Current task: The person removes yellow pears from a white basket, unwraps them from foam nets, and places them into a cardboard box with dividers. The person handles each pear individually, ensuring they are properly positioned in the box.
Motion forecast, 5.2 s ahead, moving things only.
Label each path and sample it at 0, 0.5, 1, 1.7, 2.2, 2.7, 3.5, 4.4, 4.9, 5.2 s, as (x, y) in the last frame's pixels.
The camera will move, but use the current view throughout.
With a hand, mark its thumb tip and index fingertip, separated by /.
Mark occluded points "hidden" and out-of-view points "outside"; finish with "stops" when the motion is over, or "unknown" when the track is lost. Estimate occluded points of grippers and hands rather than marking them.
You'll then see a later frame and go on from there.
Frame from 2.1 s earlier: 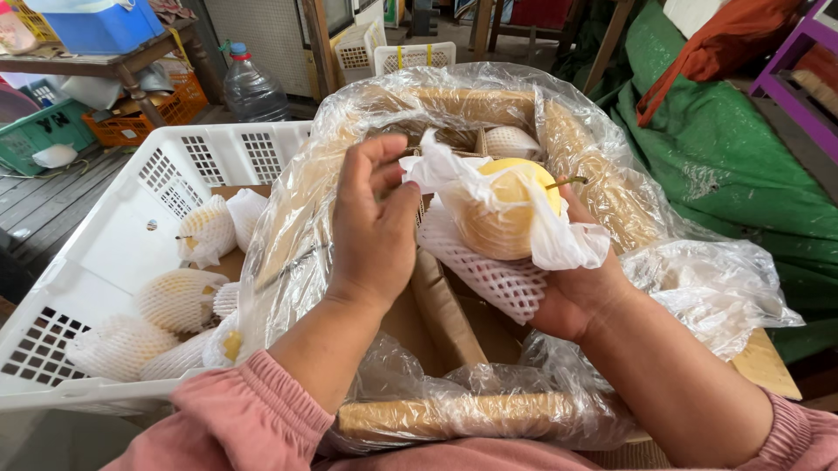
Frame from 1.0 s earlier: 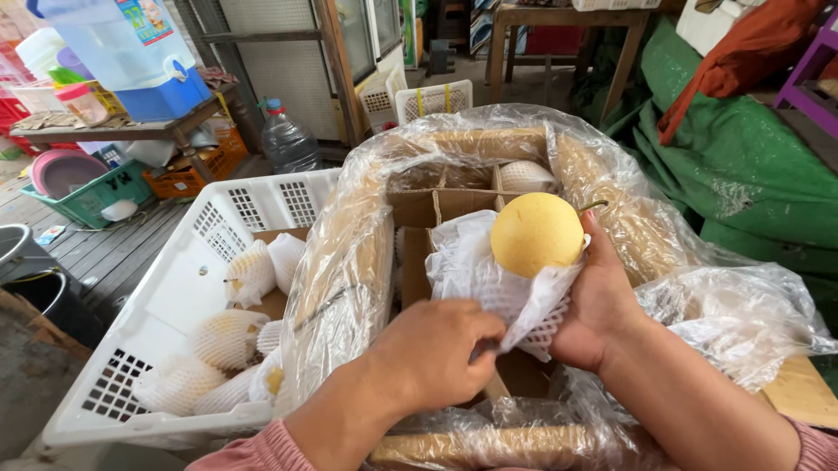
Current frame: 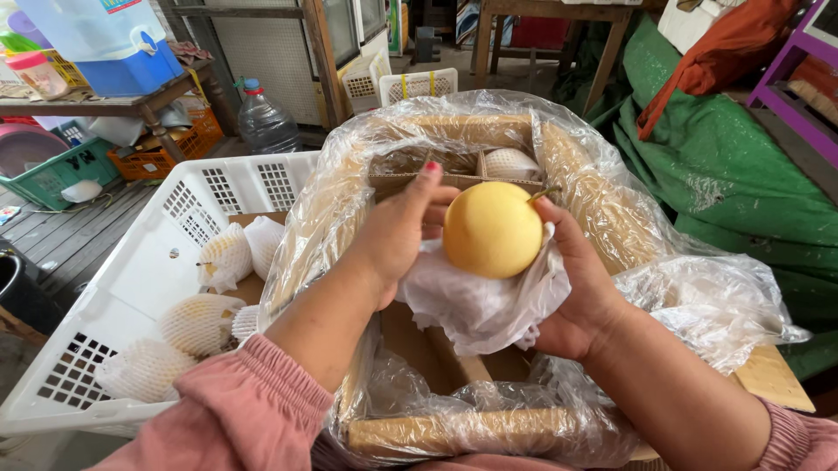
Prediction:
yellow pear: (492, 229) (457, 220) (374, 200) (439, 213) (453, 216) (479, 237) (535, 199) (494, 233) (535, 205) (478, 219)
white foam net: (526, 335) (502, 294) (481, 260) (517, 237) hidden hidden hidden hidden (519, 196) (471, 228)
white tissue wrapper: (482, 298) (492, 289) (492, 261) (523, 240) (515, 208) (405, 213) (469, 216) (481, 169) (561, 211) (497, 214)
left hand: (435, 163)/(462, 187) (493, 250)/(429, 167) (314, 198)/(409, 200) (394, 204)/(411, 183) (462, 234)/(419, 178) (500, 289)/(486, 201) (423, 223)/(438, 215) (458, 175)/(434, 169) (496, 240)/(478, 205) (434, 199)/(480, 210)
right hand: (536, 197)/(465, 224) (504, 225)/(469, 235) (552, 210)/(502, 213) (588, 192)/(519, 185) (492, 253)/(468, 216) (492, 238)/(452, 233) (604, 174)/(499, 176) (486, 273)/(494, 209) (517, 238)/(550, 162) (480, 271)/(495, 173)

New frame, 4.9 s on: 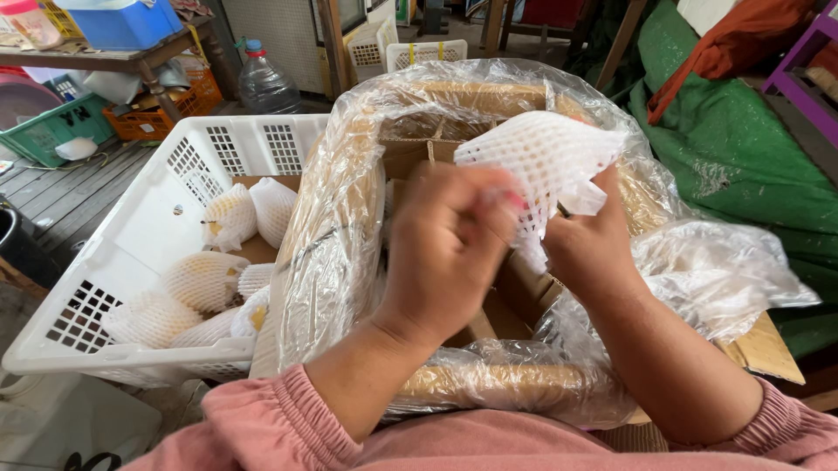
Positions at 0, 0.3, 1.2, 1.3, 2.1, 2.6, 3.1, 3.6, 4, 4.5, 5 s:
yellow pear: (550, 177) (494, 185) (497, 204) (485, 221) (481, 242) (487, 240) (519, 198) (534, 204) (476, 191) (267, 126) (252, 215)
white foam net: (537, 164) (486, 195) (492, 209) (477, 224) (472, 242) (469, 248) (516, 212) (530, 218) (469, 205) (267, 130) (254, 216)
white tissue wrapper: (576, 183) (513, 181) (517, 208) (504, 230) (505, 246) (502, 232) (522, 191) (541, 191) (487, 175) hidden hidden
left hand: (515, 204)/(497, 169) (453, 159)/(493, 179) (467, 179)/(435, 133) (426, 155)/(439, 171) (457, 185)/(450, 204) (455, 194)/(446, 188) (528, 243)/(486, 133) (547, 277)/(499, 133) (491, 248)/(458, 120) (222, 94)/(264, 92) (223, 188)/(209, 191)
right hand: (529, 208)/(568, 133) (491, 239)/(515, 138) (519, 183)/(484, 182) (501, 211)/(478, 181) (493, 260)/(494, 176) (508, 241)/(488, 171) (595, 145)/(491, 171) (539, 181)/(505, 172) (540, 166)/(474, 181) (454, 252)/(446, 225) (444, 282)/(442, 262)

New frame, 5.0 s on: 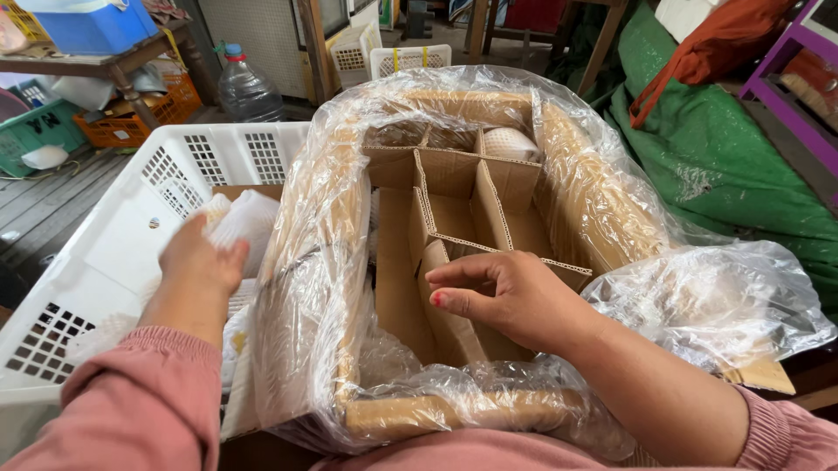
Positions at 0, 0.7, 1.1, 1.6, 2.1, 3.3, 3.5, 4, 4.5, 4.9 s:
yellow pear: (236, 232) (237, 249) stops
white foam net: (238, 232) (237, 249) stops
yellow pear with a brown scar: (508, 145) (490, 138) (495, 139) (501, 138) (510, 136) (486, 209) (480, 200) (525, 178) (498, 172) (501, 191)
white foam net: (508, 144) (490, 138) (495, 139) (501, 138) (510, 136) (484, 209) (461, 196) (462, 254) (518, 245) (507, 262)
white tissue wrapper: hidden hidden hidden hidden hidden hidden (482, 188) (530, 175) (499, 175) (501, 198)
left hand: (205, 205)/(190, 208) (455, 276)/(474, 242) (456, 269)/(469, 253) (456, 261)/(467, 239) (476, 225)/(455, 160) (442, 168)/(442, 186) (417, 135)/(446, 146) (453, 236)/(460, 251) (521, 181)/(478, 133) (475, 181)/(468, 148)
right hand: (435, 301)/(432, 279) (491, 154)/(496, 133) (498, 152)/(487, 130) (505, 142)/(492, 122) (562, 92)/(500, 119) (475, 205)/(489, 171) (479, 208)/(476, 179) (599, 137)/(474, 154) (523, 159)/(481, 160) (537, 157)/(477, 171)

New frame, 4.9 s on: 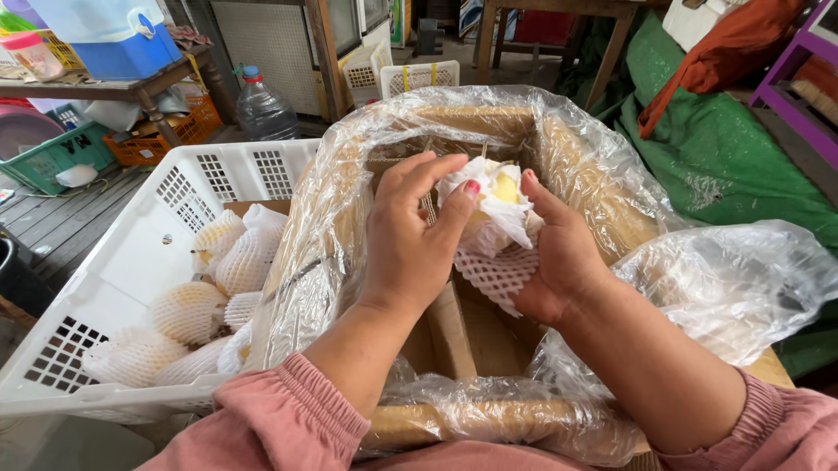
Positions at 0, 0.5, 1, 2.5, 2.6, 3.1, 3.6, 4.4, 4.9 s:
yellow pear with a brown scar: (490, 203) (483, 227) (472, 240) (474, 206) (481, 212) (514, 176) (505, 188) stops
white foam net: (498, 272) (491, 287) (489, 302) (474, 270) (486, 279) (505, 273) (505, 296) stops
white tissue wrapper: (492, 209) (480, 233) (469, 256) (472, 219) (475, 221) (443, 219) (484, 257) (500, 259) (500, 259)
left hand: (465, 193)/(459, 161) (459, 228)/(455, 192) (425, 202)/(426, 206) (453, 158)/(429, 119) (486, 193)/(451, 142) (346, 231)/(363, 229) (452, 200)/(467, 191) (461, 246)/(519, 201) (458, 250)/(509, 210)
right hand: (527, 169)/(470, 184) (512, 178)/(460, 198) (494, 190)/(445, 214) (511, 175)/(460, 190) (497, 189)/(459, 204) (560, 156)/(473, 164) (533, 170)/(458, 176) (537, 176)/(464, 186) (540, 176)/(461, 191)

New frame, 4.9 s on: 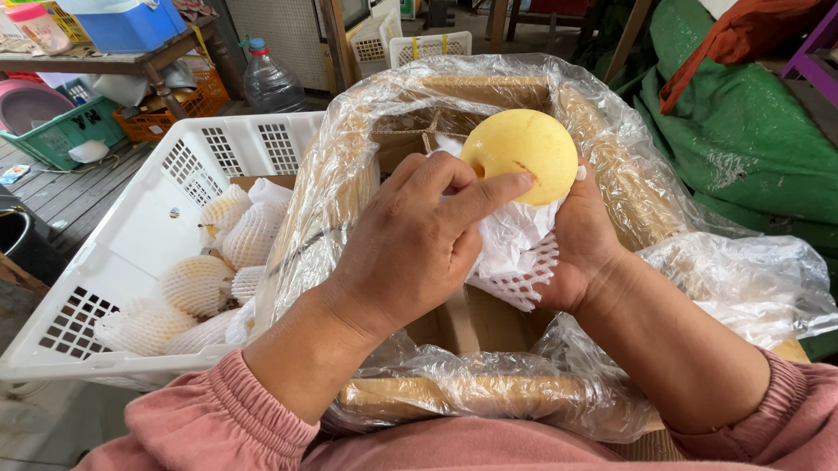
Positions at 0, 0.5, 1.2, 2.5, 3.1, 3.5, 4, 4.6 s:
yellow pear with a brown scar: (520, 157) (512, 162) (595, 103) hidden (497, 192) (528, 189) (479, 206) (463, 185)
white foam net: (517, 276) (521, 272) (570, 215) (492, 272) (407, 210) (414, 207) (394, 202) (395, 152)
white tissue wrapper: (513, 233) (502, 235) (502, 165) (444, 214) (500, 229) (529, 225) (471, 226) (457, 196)
left hand: (470, 222)/(526, 178) (465, 217)/(512, 169) (489, 271)/(498, 258) (566, 158)/(515, 59) (445, 206)/(487, 218) (456, 199)/(509, 211) (405, 155)/(419, 138) (400, 131)/(385, 130)
right hand: (558, 145)/(474, 161) (552, 142)/(466, 155) (670, 81)/(553, 78) (489, 159)/(442, 199) (592, 157)/(471, 178) (622, 162)/(494, 162) (533, 205)/(450, 196) (485, 199)/(479, 148)

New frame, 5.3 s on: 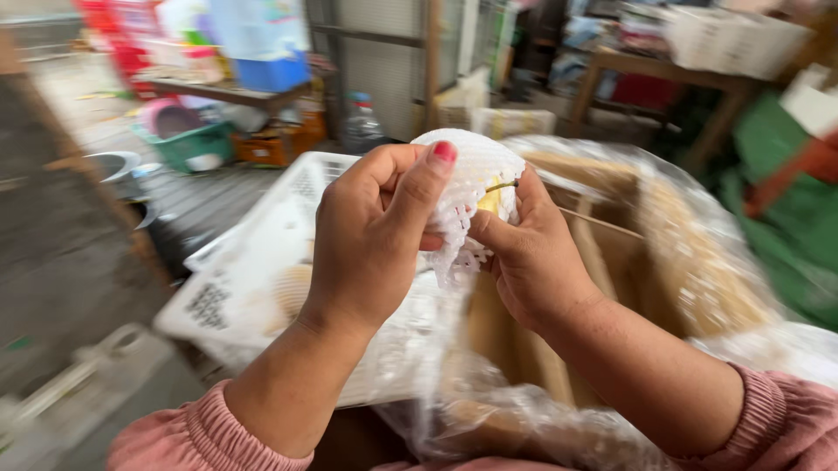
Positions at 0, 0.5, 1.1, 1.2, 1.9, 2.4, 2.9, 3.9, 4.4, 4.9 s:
yellow pear with a brown scar: (471, 187) (66, 262) outside outside hidden hidden hidden hidden hidden hidden
white foam net: (465, 183) (50, 267) outside outside hidden hidden hidden hidden hidden hidden
white tissue wrapper: (469, 238) (111, 327) outside outside hidden hidden hidden hidden hidden hidden
cardboard divider grid: (576, 249) (576, 249) (576, 249) (576, 249) (576, 249) (576, 249) (576, 249) (576, 249) (581, 206) (563, 146)
left hand: (439, 158)/(451, 169) outside unknown
right hand: (470, 207)/(475, 157) (114, 291)/(110, 195) outside outside unknown

